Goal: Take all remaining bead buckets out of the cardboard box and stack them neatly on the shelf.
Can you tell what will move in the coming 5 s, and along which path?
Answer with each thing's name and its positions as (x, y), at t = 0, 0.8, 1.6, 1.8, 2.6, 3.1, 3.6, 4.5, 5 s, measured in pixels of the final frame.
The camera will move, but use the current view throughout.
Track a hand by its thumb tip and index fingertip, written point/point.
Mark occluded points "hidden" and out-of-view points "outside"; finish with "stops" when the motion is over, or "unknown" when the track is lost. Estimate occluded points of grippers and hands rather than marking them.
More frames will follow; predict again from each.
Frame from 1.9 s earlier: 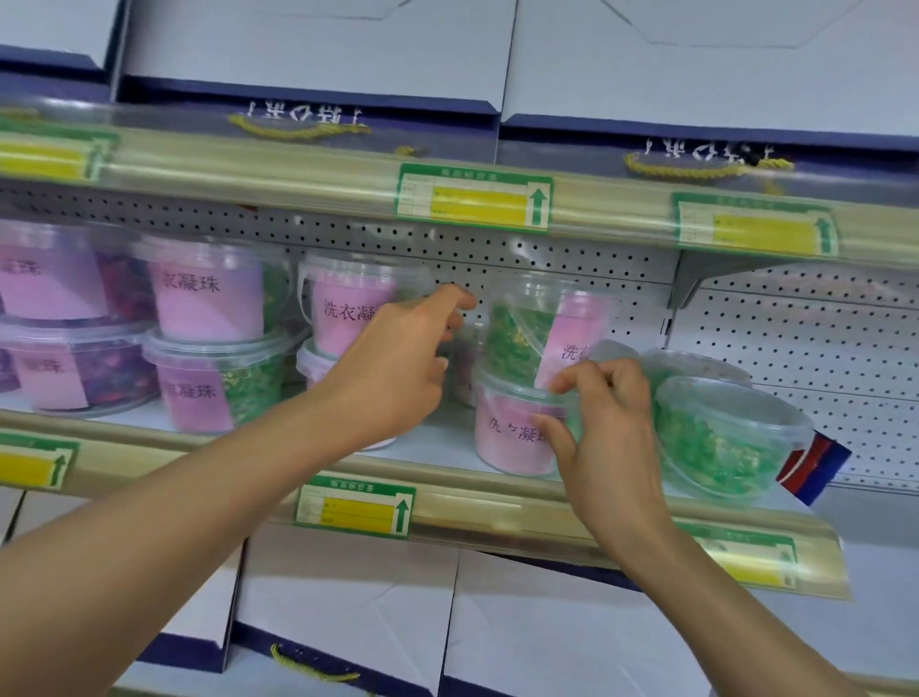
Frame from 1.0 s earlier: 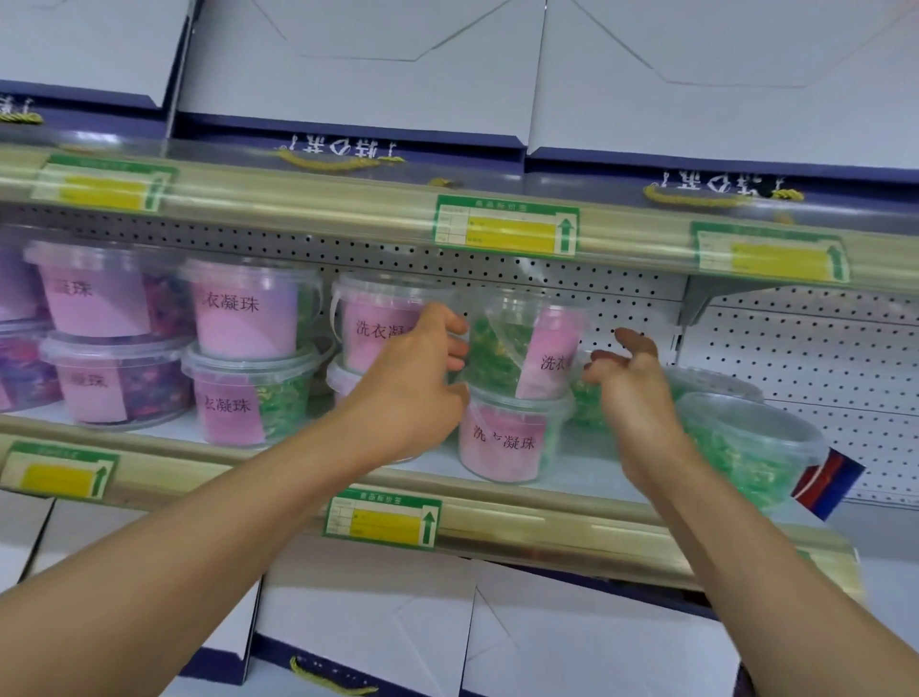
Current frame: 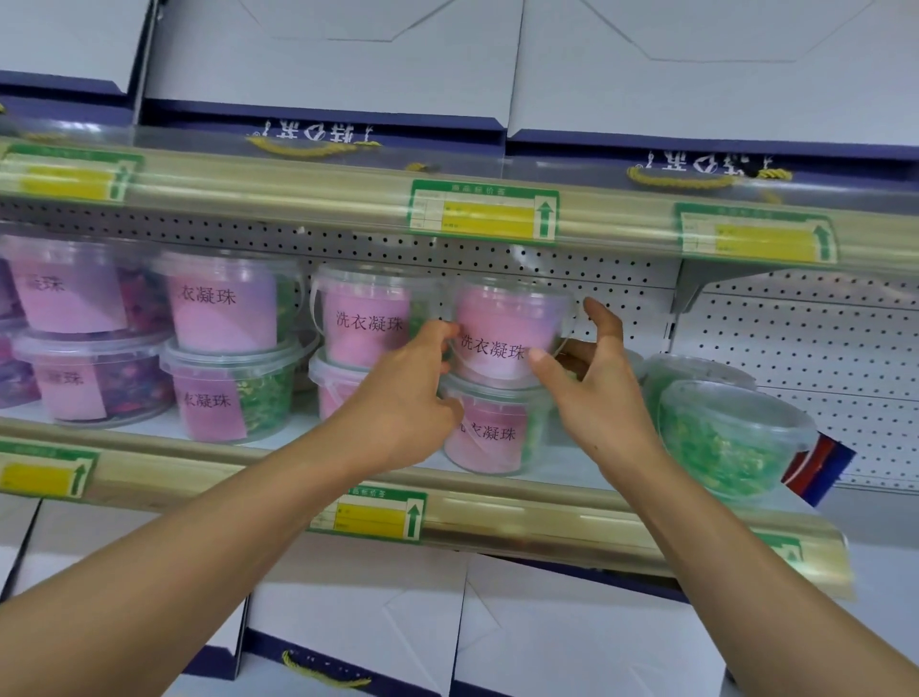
clear bucket of green beads, pink label: (732, 438) (711, 436) (653, 447) (648, 448) (630, 433) (623, 432) (620, 447) stops
clear bucket of green beads, pink label: (692, 375) (692, 375) (692, 375) (692, 375) (689, 398) (698, 387) (746, 369) (746, 365) (771, 351)
left hand: (457, 396)/(464, 321) (623, 467)/(642, 408) (606, 446)/(643, 412) (621, 441)/(647, 396) (655, 441)/(651, 409) (645, 438)/(656, 406) (677, 424)/(692, 363) (773, 444)/(716, 303) (880, 475)/(697, 342)
right hand: (525, 343)/(581, 288) (728, 426)/(752, 392) (700, 436)/(695, 404) (709, 433)/(693, 385) (726, 405)/(716, 376) (765, 373)/(751, 379) (829, 377)/(818, 364) (876, 373)/(829, 337) (903, 338)/(911, 295)

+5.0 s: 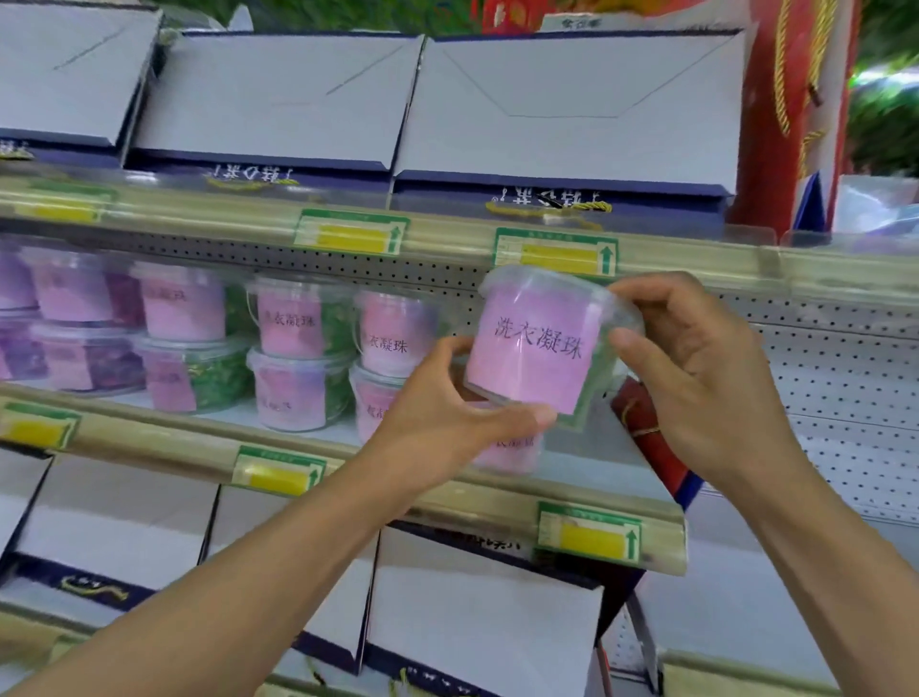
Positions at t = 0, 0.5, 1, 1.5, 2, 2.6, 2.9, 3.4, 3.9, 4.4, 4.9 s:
clear bucket of green beads, pink label: (510, 448) (504, 428) (502, 433) stops
clear bucket of green beads, pink label: (549, 342) (539, 333) (522, 349) stops
clear bucket of green beads, pink label: hidden hidden hidden hidden (537, 385) (544, 397) (560, 390) (551, 394) (540, 395) (539, 395) (554, 387)
left hand: (563, 426)/(501, 335) (507, 414)/(467, 339) (499, 416)/(482, 368) (521, 392)/(485, 379) (511, 386)/(488, 381) (510, 387)/(485, 380) (508, 385)/(484, 381) (507, 385)/(481, 379) (505, 383)/(483, 380) (507, 384)/(482, 380) (470, 394)/(474, 377)
right hand: (607, 329)/(597, 295) (580, 318)/(587, 298) (557, 334)/(563, 312) (566, 338)/(560, 307) (545, 388)/(539, 367) (550, 393)/(542, 368) (604, 394)/(579, 361) (597, 388)/(580, 373) (550, 391)/(550, 367) (546, 388)/(542, 369) (569, 389)/(566, 347)

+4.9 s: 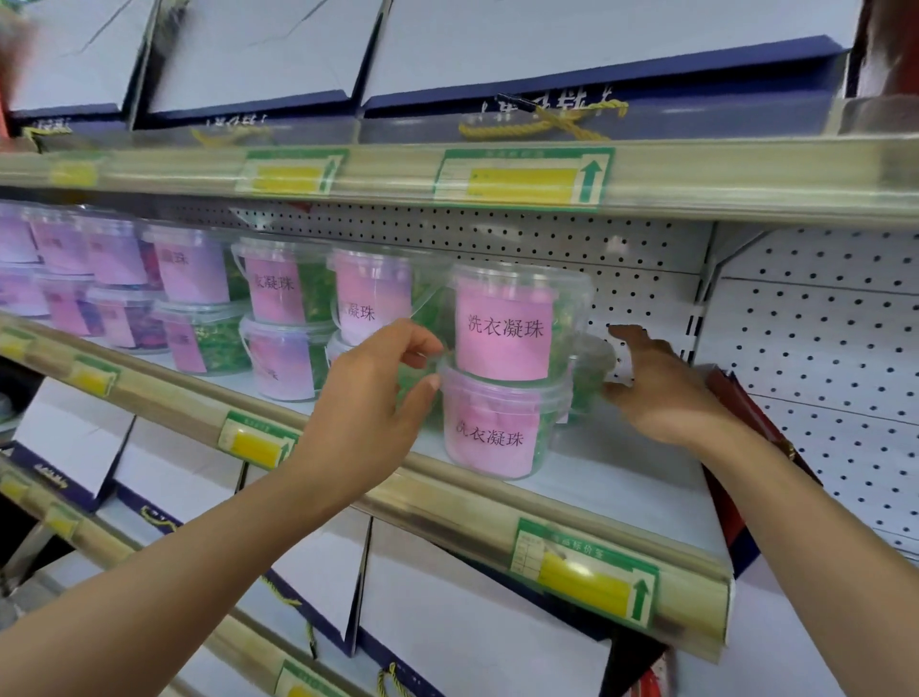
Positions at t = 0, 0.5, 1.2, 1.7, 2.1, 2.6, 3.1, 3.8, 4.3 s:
clear bucket of green beads, pink label: (337, 355) (337, 355) (364, 389) (381, 392) (385, 390) (385, 390) (379, 387) (365, 384) (357, 382)
clear bucket of green beads, pink label: (501, 423) (496, 421) (492, 419) (485, 422) (484, 423) (458, 419) (463, 417) (463, 417) (444, 410)
clear bucket of green beads, pink label: (517, 322) (517, 322) (515, 319) (515, 319) (513, 322) (490, 318) (471, 316) stops
left hand: (435, 373)/(441, 352) (337, 372)/(348, 338) (346, 369)/(348, 340) (340, 368)/(344, 341) (302, 373)/(320, 330) (234, 351)/(251, 317) (242, 341)/(253, 312) (238, 332)/(243, 314) (230, 355)/(239, 313)
right hand: (600, 377)/(604, 322) (505, 415)/(510, 382) (517, 421)/(517, 386) (515, 417)/(516, 382) (514, 426)/(521, 387) (496, 431)/(490, 371) (406, 393)/(394, 359) (395, 384)/(388, 355) (417, 392)/(411, 343)

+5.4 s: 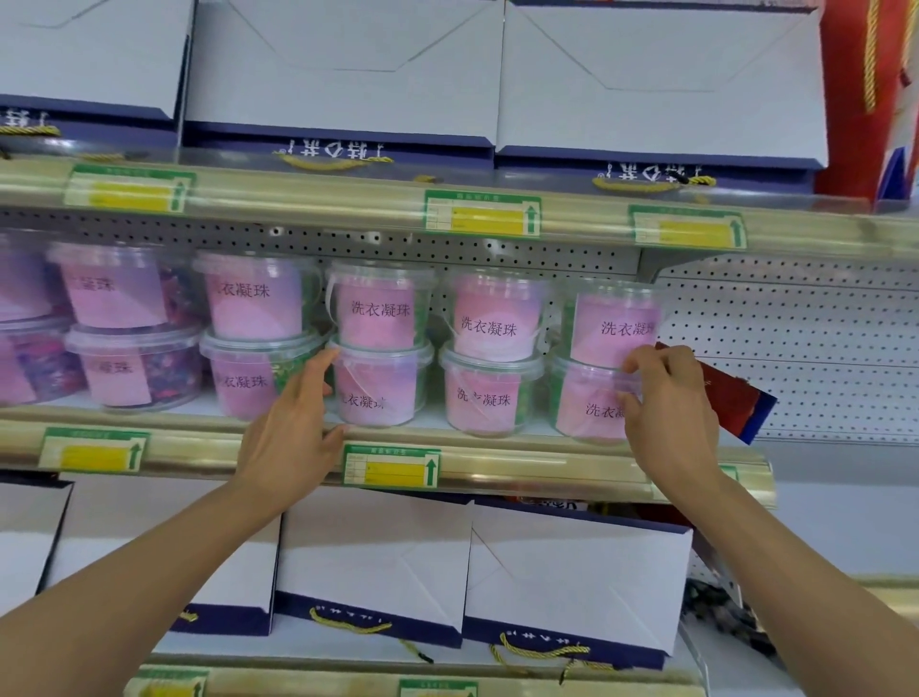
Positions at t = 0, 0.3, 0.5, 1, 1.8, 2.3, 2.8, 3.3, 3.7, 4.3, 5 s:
clear bucket of green beads, pink label: (595, 400) (624, 403) stops
clear bucket of green beads, pink label: (379, 384) (379, 384) (379, 384) (379, 384) (335, 379) (321, 368) (321, 368) (321, 368) (353, 373) (316, 368) (341, 382)
left hand: (345, 426)/(330, 346) (292, 427)/(300, 368) (212, 425)/(225, 370) (101, 379)/(111, 329) (228, 371)/(217, 342) (232, 369)/(219, 342) (226, 369)/(218, 342) (222, 364)/(222, 340) (218, 364)/(218, 343) (217, 364)/(220, 342) (225, 363)/(227, 340)
right hand: (633, 404)/(632, 372) (512, 433)/(502, 390) (418, 446)/(409, 407) (352, 390)/(323, 352) (374, 403)/(350, 371) (328, 373)/(312, 298) (305, 386)/(307, 318) (331, 374)/(307, 315) (340, 417)/(326, 364) (359, 400)/(337, 349) (408, 400)/(387, 361)

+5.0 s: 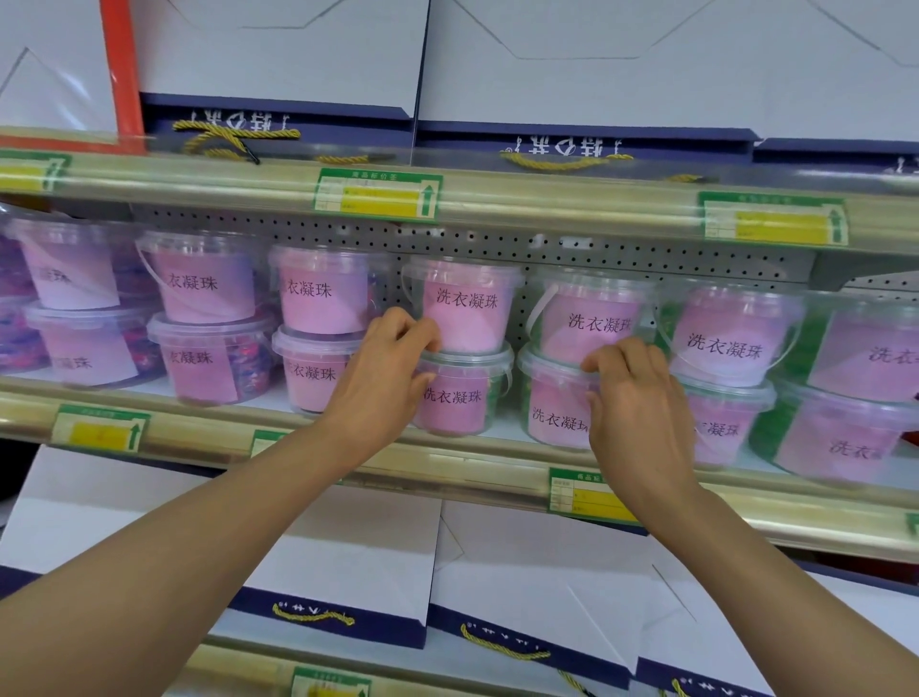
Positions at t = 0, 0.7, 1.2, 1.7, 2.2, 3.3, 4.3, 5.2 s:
clear bucket of green beads, pink label: (563, 402) (567, 404) (584, 405) (591, 410) (589, 406) stops
left hand: (424, 373)/(430, 349) (422, 373)/(430, 351) (496, 408)/(512, 357) (546, 399)/(560, 374) (535, 406)/(565, 378) (229, 393)/(238, 339) (183, 351)/(178, 326) (146, 360)/(145, 314)
right hand: (612, 422)/(597, 379) (610, 425)/(597, 384) (714, 416)/(710, 360) (787, 446)/(752, 391) (781, 450)/(750, 400) (424, 405)/(417, 354) (368, 383)/(356, 352) (271, 375)/(259, 334)

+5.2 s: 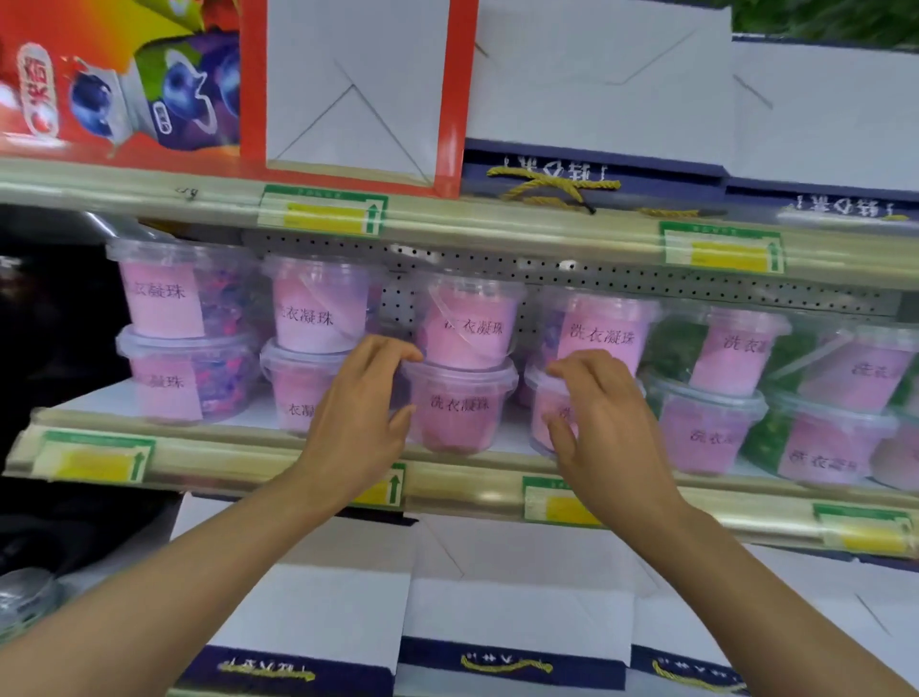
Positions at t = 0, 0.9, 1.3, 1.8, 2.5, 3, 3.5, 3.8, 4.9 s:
clear bucket of purple beads, pink label: (188, 374) (188, 374) (188, 374) (188, 374) (209, 379) (209, 381) (214, 382) (202, 382) (211, 380)
left hand: (409, 407)/(419, 359) (247, 421)/(243, 362) (251, 376)/(266, 338) (268, 382)/(276, 354) (115, 381)/(128, 329) (129, 356)/(136, 328) (145, 362)/(146, 334) (148, 354)/(114, 305) (149, 349)/(143, 310)
right hand: (561, 422)/(554, 381) (433, 432)/(427, 391) (397, 398)/(381, 359) (394, 396)/(383, 362) (319, 391)/(304, 350) (352, 399)/(335, 358) (342, 404)/(330, 364) (326, 404)/(318, 357) (280, 358)/(271, 317)

